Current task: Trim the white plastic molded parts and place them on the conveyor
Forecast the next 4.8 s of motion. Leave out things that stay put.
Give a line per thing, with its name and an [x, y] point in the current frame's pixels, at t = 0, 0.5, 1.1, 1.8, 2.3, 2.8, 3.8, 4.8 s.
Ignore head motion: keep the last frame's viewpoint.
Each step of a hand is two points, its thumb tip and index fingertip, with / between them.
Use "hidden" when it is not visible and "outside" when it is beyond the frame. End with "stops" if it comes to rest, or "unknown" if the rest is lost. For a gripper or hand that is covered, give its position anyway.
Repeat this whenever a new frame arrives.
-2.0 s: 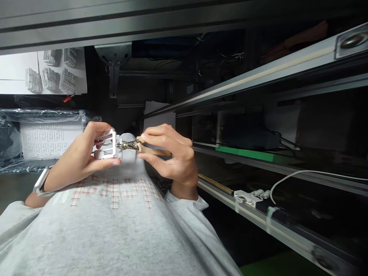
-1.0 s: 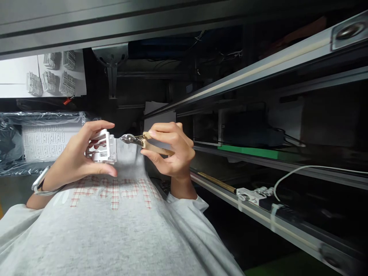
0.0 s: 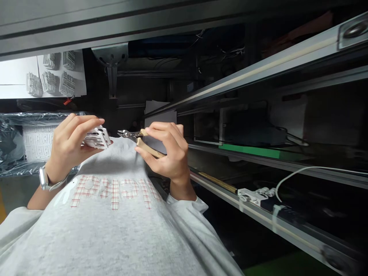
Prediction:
side cutters with beige handles: [140, 137] [142, 138] [127, 140] [123, 139] [122, 139] [121, 139] [120, 140] [123, 142]
pair of white plastic molded frames: [97, 138] [103, 129] [99, 124] [98, 124] [98, 125] [98, 125] [97, 126] [98, 128]
left hand: [109, 145]/[104, 117] [117, 136]/[108, 110] [106, 124]/[103, 106] [107, 124]/[100, 107] [104, 124]/[99, 109] [103, 124]/[97, 109] [103, 125]/[98, 110] [105, 127]/[99, 113]
right hand: [135, 144]/[142, 135] [135, 143]/[139, 132] [123, 146]/[125, 134] [120, 144]/[123, 134] [119, 145]/[122, 134] [118, 145]/[121, 135] [116, 145]/[119, 135] [119, 150]/[119, 139]

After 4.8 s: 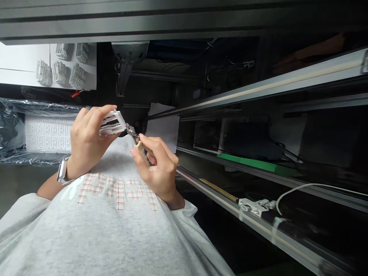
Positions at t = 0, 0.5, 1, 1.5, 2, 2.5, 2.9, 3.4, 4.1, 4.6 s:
side cutters with beige handles: [139, 141] [154, 137] [188, 121] [186, 133] [172, 138] [152, 133] [142, 121] [141, 118] [123, 111] [123, 112]
pair of white plastic molded frames: [113, 124] [118, 141] [122, 158] [125, 162] [122, 148] [119, 138] [115, 130] [115, 125] [110, 128] [110, 129]
left hand: [120, 124]/[117, 108] [138, 158]/[130, 128] [135, 186]/[144, 149] [135, 195]/[148, 154] [134, 181]/[140, 141] [135, 160]/[129, 124] [128, 145]/[124, 108] [129, 143]/[120, 105] [114, 133]/[117, 126] [114, 134]/[117, 126]
right hand: [134, 149]/[135, 137] [139, 143]/[149, 130] [174, 121]/[180, 113] [172, 139]/[174, 123] [148, 145]/[158, 129] [133, 137]/[135, 131] [126, 127]/[130, 121] [116, 136]/[128, 119] [108, 119]/[117, 114] [108, 119]/[116, 115]

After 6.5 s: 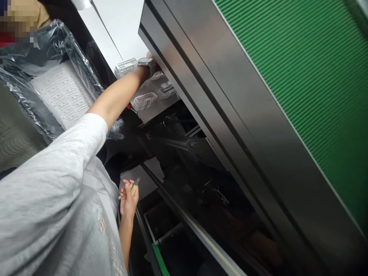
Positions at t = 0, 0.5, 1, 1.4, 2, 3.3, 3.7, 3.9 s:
side cutters with beige handles: [133, 186] [137, 188] [139, 185] [138, 171] [135, 164] [158, 174] outside outside
white slotted plastic insert: hidden hidden hidden hidden hidden [136, 152] [193, 251] hidden
white slotted plastic insert: hidden hidden hidden hidden hidden [143, 157] [188, 262] hidden
right hand: [127, 182]/[131, 182] [133, 184]/[135, 183] [135, 180]/[135, 179] [134, 169]/[134, 170] [128, 161]/[131, 163] [149, 172]/[152, 166] outside/[193, 261] outside/[186, 268]

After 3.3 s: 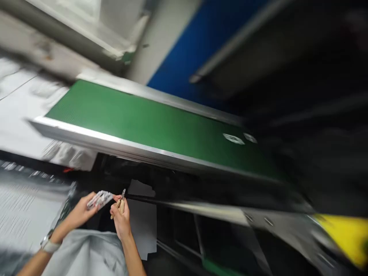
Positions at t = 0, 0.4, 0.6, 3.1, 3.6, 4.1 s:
side cutters with beige handles: [121, 201] [187, 253] [200, 271] hidden hidden outside
white slotted plastic insert: [97, 200] [157, 229] outside outside stops
white slotted plastic insert: [105, 198] [168, 241] outside hidden outside hidden
left hand: [100, 204]/[96, 205] [170, 245]/[151, 233] outside unknown
right hand: [112, 205]/[116, 199] [185, 256]/[176, 238] [197, 271]/[188, 251] unknown

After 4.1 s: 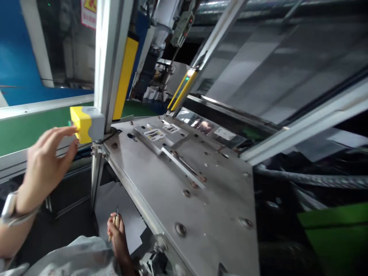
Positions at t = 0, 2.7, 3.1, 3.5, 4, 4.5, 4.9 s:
side cutters with beige handles: [117, 219] hidden hidden hidden [13, 159] outside outside
pair of white plastic molded frames: hidden [112, 102] [105, 97] [44, 106] outside outside outside
left hand: [70, 143]/[76, 120] [117, 106]/[116, 104] [111, 101]/[109, 102] [50, 120]/[58, 121] outside outside outside

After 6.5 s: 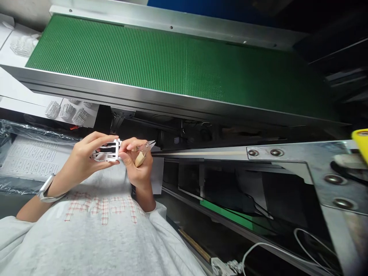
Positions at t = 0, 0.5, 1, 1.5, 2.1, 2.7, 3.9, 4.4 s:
side cutters with beige handles: [142, 153] [145, 153] [147, 151] [138, 157] [134, 162] [140, 167] [138, 171] [133, 162]
pair of white plastic molded frames: [107, 152] [105, 150] [108, 151] [105, 151] [107, 158] [110, 162] [109, 165] [111, 179]
left hand: [118, 159]/[118, 139] [117, 161]/[114, 139] [117, 165]/[116, 141] [114, 164]/[116, 141] [117, 171]/[118, 148] [118, 174]/[123, 151] [116, 177]/[121, 156] [111, 182]/[123, 161]
right hand: [119, 152]/[127, 150] [121, 152]/[131, 150] [123, 152]/[133, 148] [125, 160]/[125, 143] [128, 168]/[126, 152] [133, 174]/[132, 155] [133, 175]/[130, 162] [126, 166]/[127, 154]

